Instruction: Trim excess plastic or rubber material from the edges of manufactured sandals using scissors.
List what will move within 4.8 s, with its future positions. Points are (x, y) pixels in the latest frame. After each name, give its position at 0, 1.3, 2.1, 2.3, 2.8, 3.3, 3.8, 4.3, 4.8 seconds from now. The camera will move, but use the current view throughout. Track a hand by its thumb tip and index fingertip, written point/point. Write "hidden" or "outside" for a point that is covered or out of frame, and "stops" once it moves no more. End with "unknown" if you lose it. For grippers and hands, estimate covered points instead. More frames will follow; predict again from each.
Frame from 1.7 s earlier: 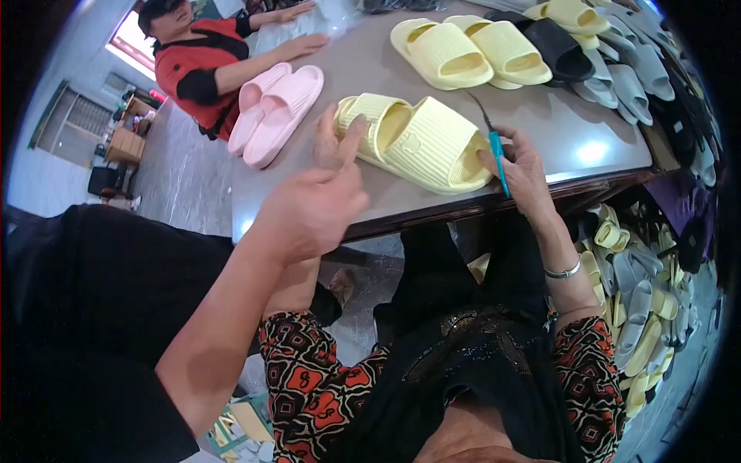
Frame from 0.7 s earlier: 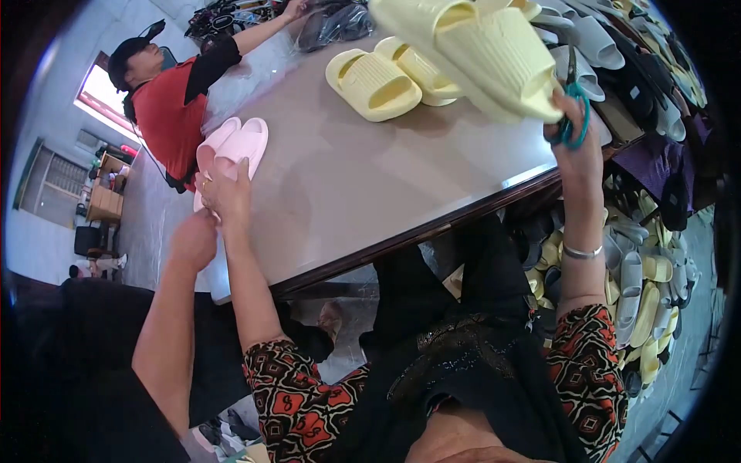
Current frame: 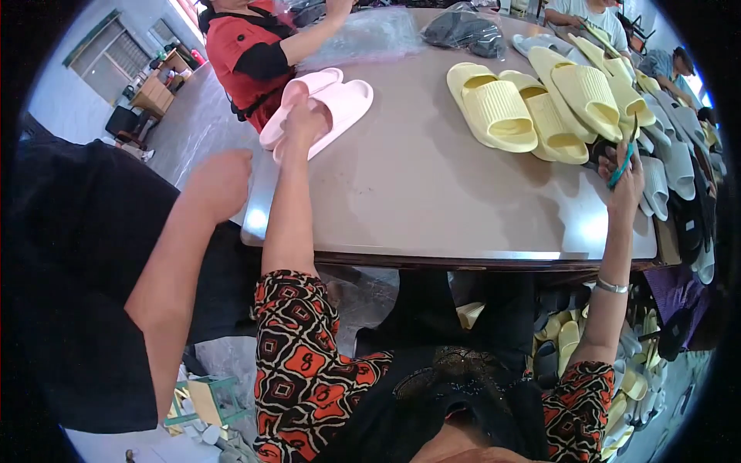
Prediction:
teal-handled scissors: (629, 150) (599, 219) (442, 123) (421, 119) (499, 164) (557, 224) (570, 240) (559, 216) (554, 198)
nested pair of yellow sandals: (579, 93) (559, 68) (559, 68) (559, 68) (559, 68) (559, 68) (559, 68) hidden hidden
pink sandal: (331, 118) (406, 135) (394, 130) (394, 130) (394, 130) (394, 130) (410, 184) (437, 206) (462, 233)
pink sandal: (299, 100) (389, 91) (371, 90) (371, 90) (371, 90) (371, 90) (420, 129) (458, 138) (491, 163)
left hand: (318, 109)/(304, 99) (359, 107)/(359, 104) (358, 102)/(357, 103) (361, 102)/(359, 102) (326, 121)/(333, 133) (364, 128)/(356, 106) (396, 145)/(402, 141) (425, 163)/(436, 153) (451, 185)/(460, 175)
right hand: (621, 142)/(618, 145) (594, 217)/(594, 206) (451, 141)/(442, 102) (433, 134)/(421, 98) (496, 178)/(504, 144) (553, 236)/(564, 209) (561, 251)/(570, 225) (551, 220)/(553, 204) (549, 201)/(543, 184)

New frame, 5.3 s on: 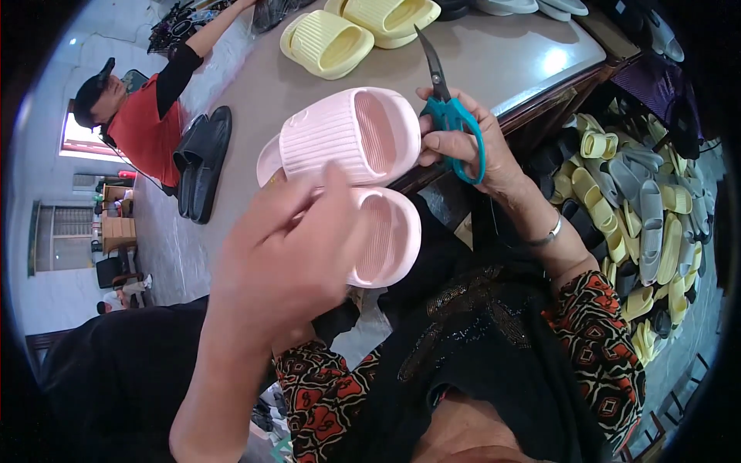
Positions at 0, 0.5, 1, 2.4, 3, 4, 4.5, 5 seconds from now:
teal-handled scissors: (447, 112) (441, 81) (391, 51) (340, 49) (454, 103) (460, 219) (483, 201) (482, 192)
pink sandal: (373, 237) (291, 210) (277, 229) hidden hidden (310, 210) (324, 193) (331, 218)
pink sandal: (340, 139) (301, 135) (270, 145) (252, 153) (275, 135) (276, 144) (281, 140) (281, 150)
left hand: (359, 237)/(364, 213) (471, 170)/(474, 162) (463, 147)/(468, 134) (393, 138)/(392, 123) (358, 184)/(359, 170) (273, 193)/(270, 174) (280, 182)/(280, 165) (285, 212)/(281, 188)
right hand: (432, 141)/(417, 97) (439, 149)/(444, 112) (431, 126)/(427, 81) (416, 147)/(370, 117) (471, 108)/(450, 108) (468, 229)/(426, 226) (468, 217)/(471, 174) (467, 202)/(474, 158)

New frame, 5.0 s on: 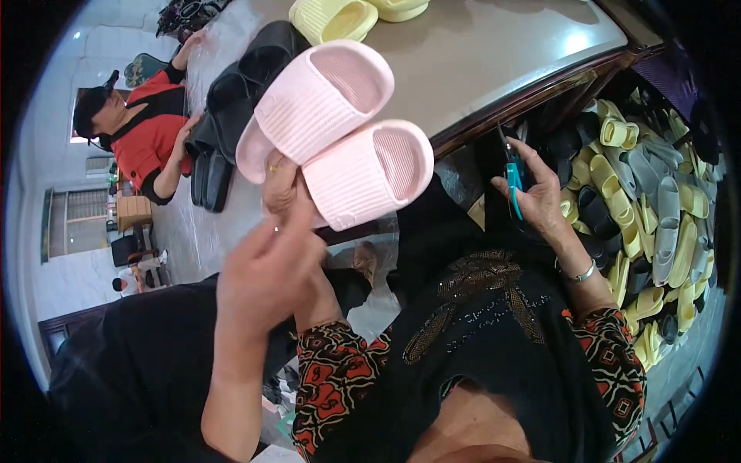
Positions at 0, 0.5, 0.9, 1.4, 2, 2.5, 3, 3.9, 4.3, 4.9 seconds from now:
teal-handled scissors: (513, 171) (481, 133) (479, 134) (517, 123) (523, 85) (537, 79) (590, 101) (583, 120) (577, 116) (532, 120)
pink sandal: (359, 176) (384, 187) (392, 194) (399, 172) (411, 156) (399, 143) (360, 121) (321, 98) (304, 90) (343, 77)
pink sandal: (315, 106) (349, 108) (356, 116) (354, 110) (399, 75) (409, 48) (470, 40) (458, 84) (438, 88) (414, 95)
left hand: (314, 167)/(313, 144) (338, 162)/(339, 143) (344, 161)/(341, 138) (363, 153)/(365, 143) (402, 137)/(408, 124) (355, 111)/(353, 95) (318, 117)/(315, 108) (323, 109)/(303, 112) (327, 105)/(292, 108) (393, 118)/(341, 98)
right hand: (497, 179)/(509, 136) (471, 147)/(486, 96) (469, 152)/(486, 100) (501, 137)/(519, 98) (502, 106)/(513, 67) (511, 87)/(532, 59) (568, 96)/(579, 78) (568, 118)/(567, 108) (563, 117)/(561, 101) (509, 135)/(517, 103)

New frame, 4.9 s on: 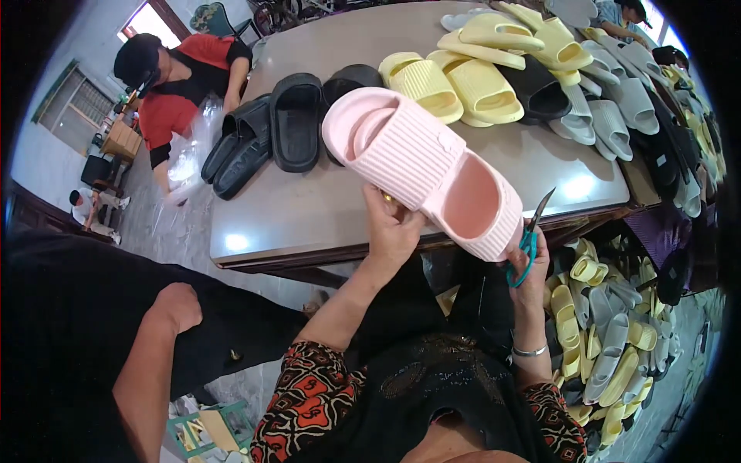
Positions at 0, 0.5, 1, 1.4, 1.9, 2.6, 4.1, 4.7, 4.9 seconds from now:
teal-handled scissors: (529, 238) (521, 232) (546, 241) (639, 178) (598, 114) (461, 167) (381, 94) (382, 105) (385, 108)
pink sandal: (399, 148) (390, 157) (462, 145) (593, 57) (580, 15) stops
pink sandal: (461, 194) (459, 195) (499, 226) (613, 121) (583, 33) stops
black sandal: (350, 83) (350, 83) (350, 83) (350, 83) (350, 83) (350, 83) (350, 83) (350, 83) (353, 102)
left hand: (427, 202)/(391, 165) (420, 210)/(406, 182) (463, 245)/(474, 201) (411, 177)/(411, 162) (360, 147)/(348, 132) (328, 104)/(326, 104) (311, 279)/(331, 283) (281, 130)/(270, 130) (275, 137)/(271, 132)
right hand: (509, 246)/(521, 221) (502, 237)/(516, 215) (534, 246)/(533, 222) (626, 172)/(635, 159) (595, 102)/(593, 96) (465, 160)/(445, 160) (374, 90)/(369, 95) (375, 121)/(395, 99) (382, 120)/(397, 100)

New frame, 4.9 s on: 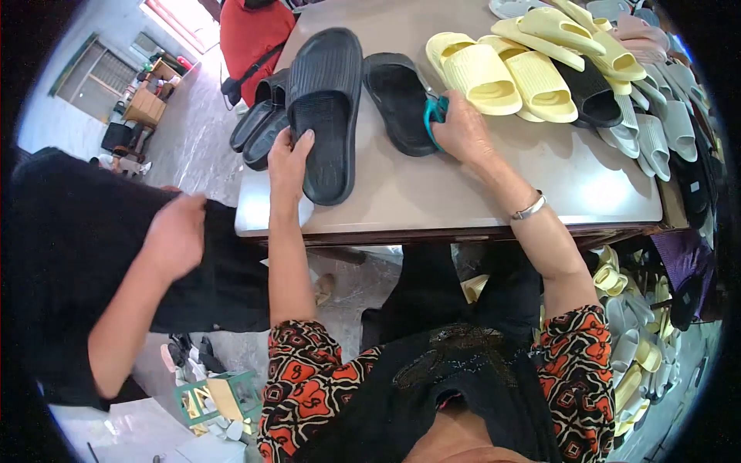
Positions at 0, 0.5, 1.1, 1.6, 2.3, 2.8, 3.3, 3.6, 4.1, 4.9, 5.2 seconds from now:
teal-handled scissors: (433, 108) (522, 172) (549, 213) (546, 234) (577, 246) (576, 245) (618, 252) (622, 255) (621, 255) (575, 238) (582, 228)
black sandal: (324, 116) (361, 153) (402, 184) (408, 203) (459, 229) (485, 236) (545, 179) (560, 177) (551, 187) (508, 194) (510, 188)
black sandal: (402, 104) (468, 175) (528, 201) (528, 201) (528, 201) (528, 201) (478, 170) (473, 145) (462, 146) (457, 136) (452, 129)
left hand: (314, 134)/(310, 127) (321, 196)/(317, 171) (348, 213)/(343, 181) (360, 209)/(360, 182) (417, 223)/(442, 215) (430, 176)/(430, 162) (463, 160)/(438, 110) (454, 167)/(441, 126) (450, 170)/(439, 129) (473, 177)/(431, 133) (466, 164)/(437, 130)
right hand: (430, 122)/(446, 100) (521, 191)/(530, 161) (541, 227)/(560, 194) (538, 249)/(557, 213) (556, 257)/(584, 224) (553, 256)/(567, 229) (610, 257)/(613, 244) (615, 262)/(613, 246) (618, 262)/(617, 244) (552, 237)/(567, 220) (560, 227)/(577, 207)

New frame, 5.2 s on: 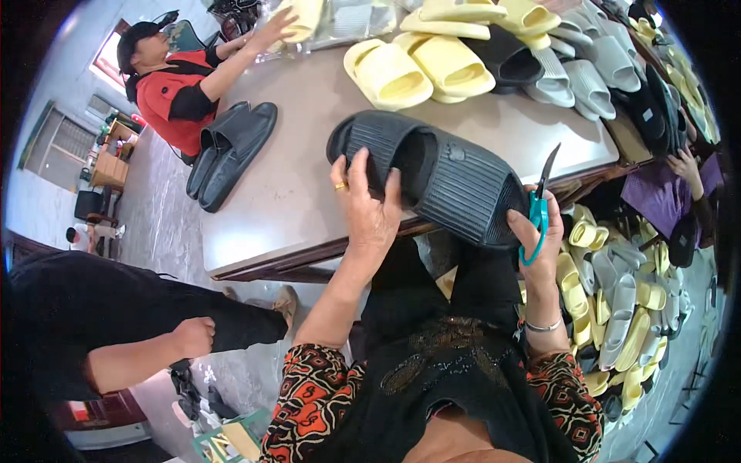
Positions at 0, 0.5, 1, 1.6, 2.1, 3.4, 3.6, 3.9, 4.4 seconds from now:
teal-handled scissors: (538, 208) (525, 196) (571, 182) (664, 134) (589, 214) (613, 89) (568, 134) (474, 170) (339, 144)
black sandal: (454, 188) (459, 187) (497, 174) (661, 68) (530, 146) hidden hidden hidden hidden
black sandal: (373, 148) (391, 164) (398, 152) outside (453, 74) hidden hidden hidden hidden
black sandal: (237, 157) (237, 157) (237, 157) (237, 157) (237, 157) (330, 152) (328, 151) (337, 151) (337, 151)
black sandal: (211, 149) (211, 149) (211, 149) (211, 149) (211, 149) (273, 145) (272, 142) (285, 140) (285, 140)
left hand: (402, 176)/(366, 149) (355, 128)/(363, 138) (317, 129)/(336, 125) (339, 135)/(346, 136) (418, 46)/(407, 28) (306, 129)/(308, 128) (285, 135)/(292, 133) (300, 138)/(297, 132) (308, 137)/(308, 134)
right hand: (514, 214)/(528, 188) (502, 208)/(512, 185) (562, 191)/(557, 167) (671, 127)/(670, 124) (567, 209)/(586, 197) (614, 75)/(607, 73) (567, 114)/(559, 111) (478, 149)/(454, 163) (330, 129)/(329, 154)

